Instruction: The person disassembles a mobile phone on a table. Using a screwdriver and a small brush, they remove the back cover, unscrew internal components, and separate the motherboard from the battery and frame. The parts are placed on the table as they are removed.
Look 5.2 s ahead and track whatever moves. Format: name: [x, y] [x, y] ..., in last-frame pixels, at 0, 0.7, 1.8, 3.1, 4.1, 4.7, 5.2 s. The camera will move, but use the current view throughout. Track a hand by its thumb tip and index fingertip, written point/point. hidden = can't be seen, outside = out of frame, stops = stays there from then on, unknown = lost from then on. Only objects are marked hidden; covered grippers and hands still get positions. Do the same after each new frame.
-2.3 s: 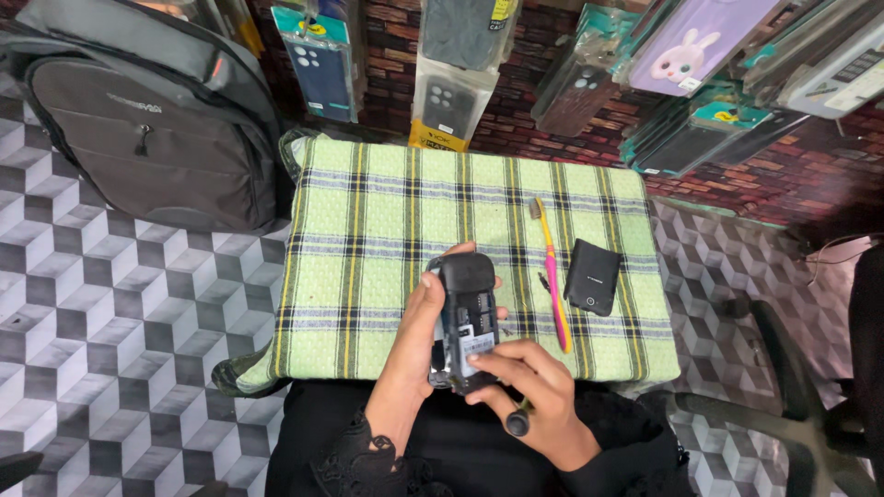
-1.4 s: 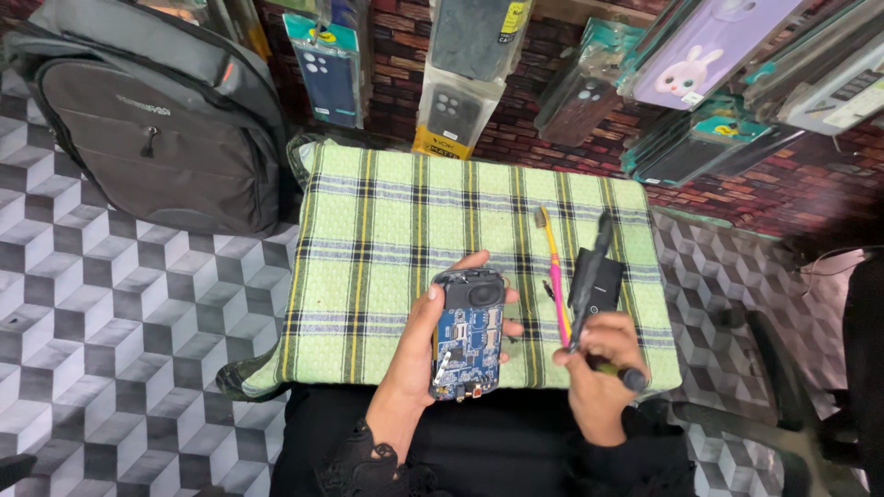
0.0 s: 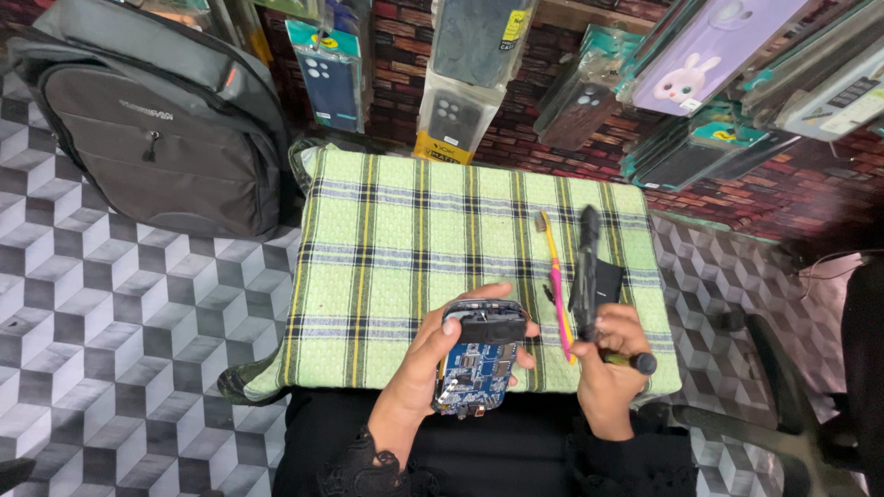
mobile phone with blue circuit board: [478, 359] [464, 337] [470, 348] [482, 353] [484, 339] stops
black phone back housing with white label: [587, 273] [549, 290] [571, 263] stops
black and green screwdriver: [622, 359] [615, 346] hidden [536, 376] [527, 385] stops
left hand: [455, 315]/[509, 286] [426, 290]/[474, 256] [434, 313]/[487, 272] [490, 347]/[513, 289] [432, 297]/[484, 265] [432, 299]/[487, 271] [430, 302]/[486, 275]
right hand: [568, 336]/[596, 324] [605, 316]/[593, 308] [556, 308]/[567, 296] [482, 395]/[534, 331] [478, 370]/[533, 326] stops

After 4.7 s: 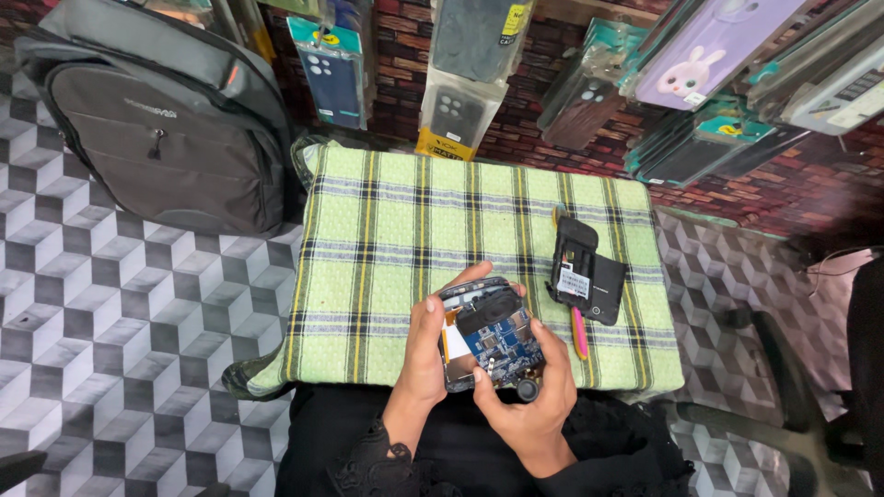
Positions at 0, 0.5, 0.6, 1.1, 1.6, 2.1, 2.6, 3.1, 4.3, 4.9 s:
mobile phone with blue circuit board: [486, 338] [485, 339] [484, 339] [486, 339] [485, 333] [478, 327] [479, 327] [471, 320] [491, 349] [492, 348]
black and green screwdriver: [529, 385] [528, 387] [528, 387] [530, 387] [517, 400] [500, 390] [497, 393] [490, 387] [569, 381] [568, 379]
left hand: [433, 294]/[489, 265] [432, 297]/[489, 269] [433, 297]/[490, 270] [434, 298]/[489, 269] [432, 291]/[485, 260] [415, 297]/[479, 256] [419, 299]/[478, 259] [410, 295]/[472, 256] [497, 332]/[515, 296] [496, 328]/[512, 291]
right hand: [480, 368]/[539, 322] [478, 368]/[538, 324] [478, 368]/[538, 323] [478, 368]/[537, 322] [470, 374]/[525, 326] [463, 363]/[512, 318] [465, 360]/[510, 320] [460, 362]/[491, 316] [515, 360]/[533, 345] [517, 357]/[532, 342]

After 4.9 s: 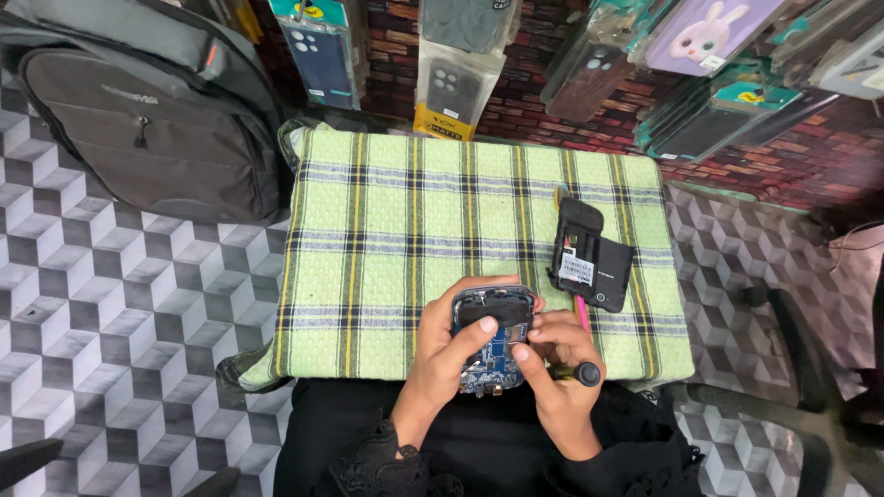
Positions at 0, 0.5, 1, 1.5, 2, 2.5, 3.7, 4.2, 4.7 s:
mobile phone with blue circuit board: [492, 341] [457, 311] [453, 310] [459, 309] [463, 312] [470, 314] [508, 301] [485, 305] [472, 317]
black and green screwdriver: [573, 371] [515, 378] [512, 385] [509, 381] [503, 382] [528, 352] [535, 340] [515, 339] [598, 336]
left hand: [494, 322]/[512, 281] [462, 298]/[464, 249] [432, 287]/[461, 246] [390, 284]/[464, 249] [396, 287]/[471, 253] [410, 283]/[483, 253] [511, 336]/[510, 252] [511, 310]/[504, 258] [482, 285]/[477, 277]
right hand: [519, 349]/[535, 334] [447, 383]/[496, 312] [463, 352]/[481, 322] [470, 360]/[480, 345] [470, 363]/[486, 350] [457, 356]/[512, 303] [491, 348]/[515, 288] [476, 333]/[518, 287] [581, 321]/[636, 302]

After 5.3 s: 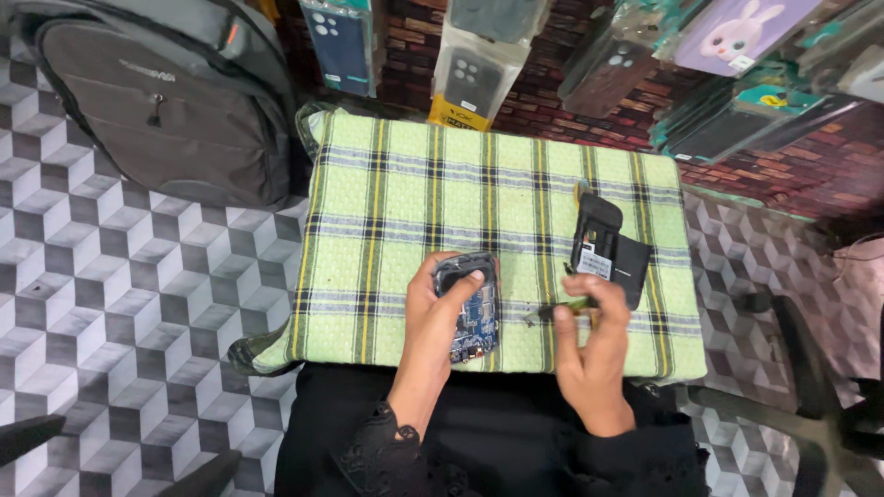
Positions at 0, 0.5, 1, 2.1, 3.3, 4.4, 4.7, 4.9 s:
mobile phone with blue circuit board: [470, 308] [472, 310] [473, 325] [476, 331] stops
black and green screwdriver: [570, 306] [577, 295] [588, 294] [564, 316] [560, 308] stops
left hand: [479, 273]/[472, 262] [484, 273]/[475, 262] [488, 290]/[490, 273] [488, 302]/[498, 282] stops
right hand: [565, 305]/[596, 278] [557, 304]/[623, 268] [565, 299]/[660, 299] [542, 313]/[605, 327] [557, 318]/[611, 325] [553, 312]/[610, 315] [542, 313]/[607, 315] [536, 311]/[609, 313]

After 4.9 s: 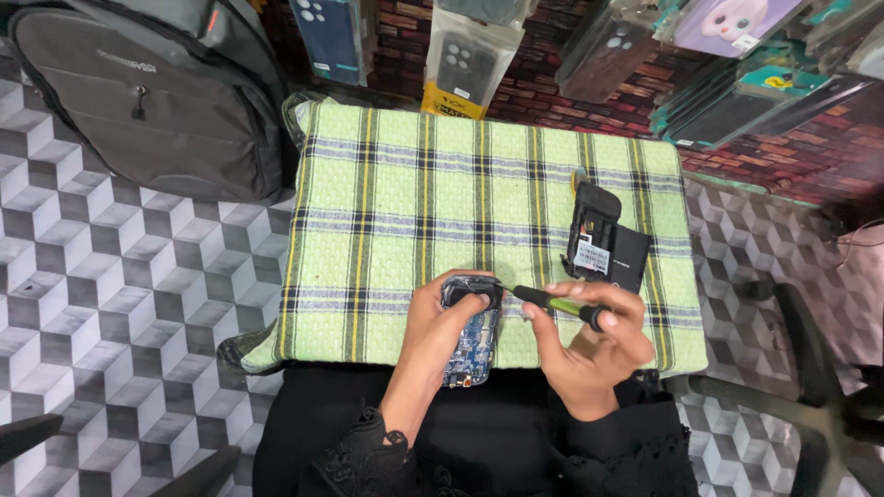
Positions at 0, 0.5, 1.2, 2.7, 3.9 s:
mobile phone with blue circuit board: [471, 331] [472, 333] [472, 333] [505, 342] [500, 341]
black and green screwdriver: [555, 302] [557, 301] [560, 304] [588, 279] [577, 311]
left hand: [483, 299]/[493, 280] [483, 301]/[493, 281] [484, 300]/[495, 283] [525, 318]/[529, 280] [518, 312]/[532, 298]
right hand: [529, 308]/[603, 309] [538, 312]/[603, 312] [533, 307]/[608, 308] [563, 294]/[637, 265] [547, 311]/[637, 319]

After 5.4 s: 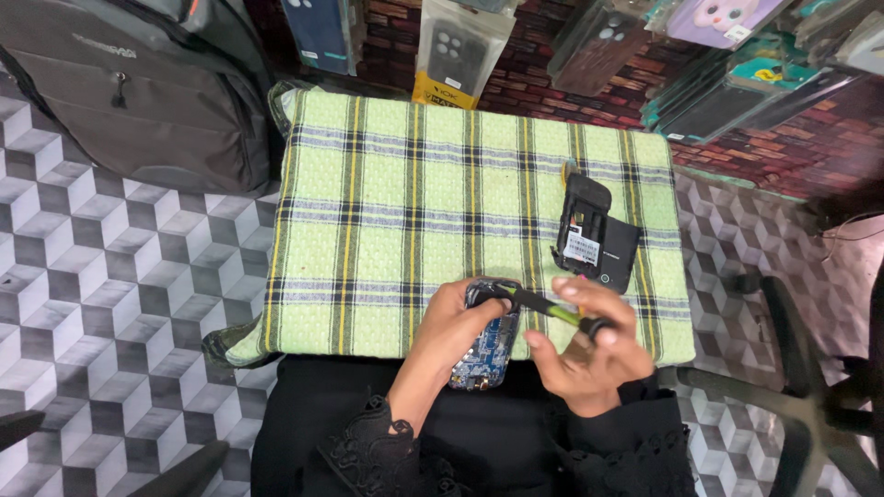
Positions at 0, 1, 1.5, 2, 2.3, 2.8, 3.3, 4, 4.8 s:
right hand: [543, 321]/[603, 332] [552, 310]/[612, 323] [556, 318]/[620, 324] [558, 318]/[620, 318] [565, 316]/[627, 326] [550, 311]/[618, 318] [549, 314]/[609, 318] [563, 313]/[626, 324] [543, 315]/[610, 325]

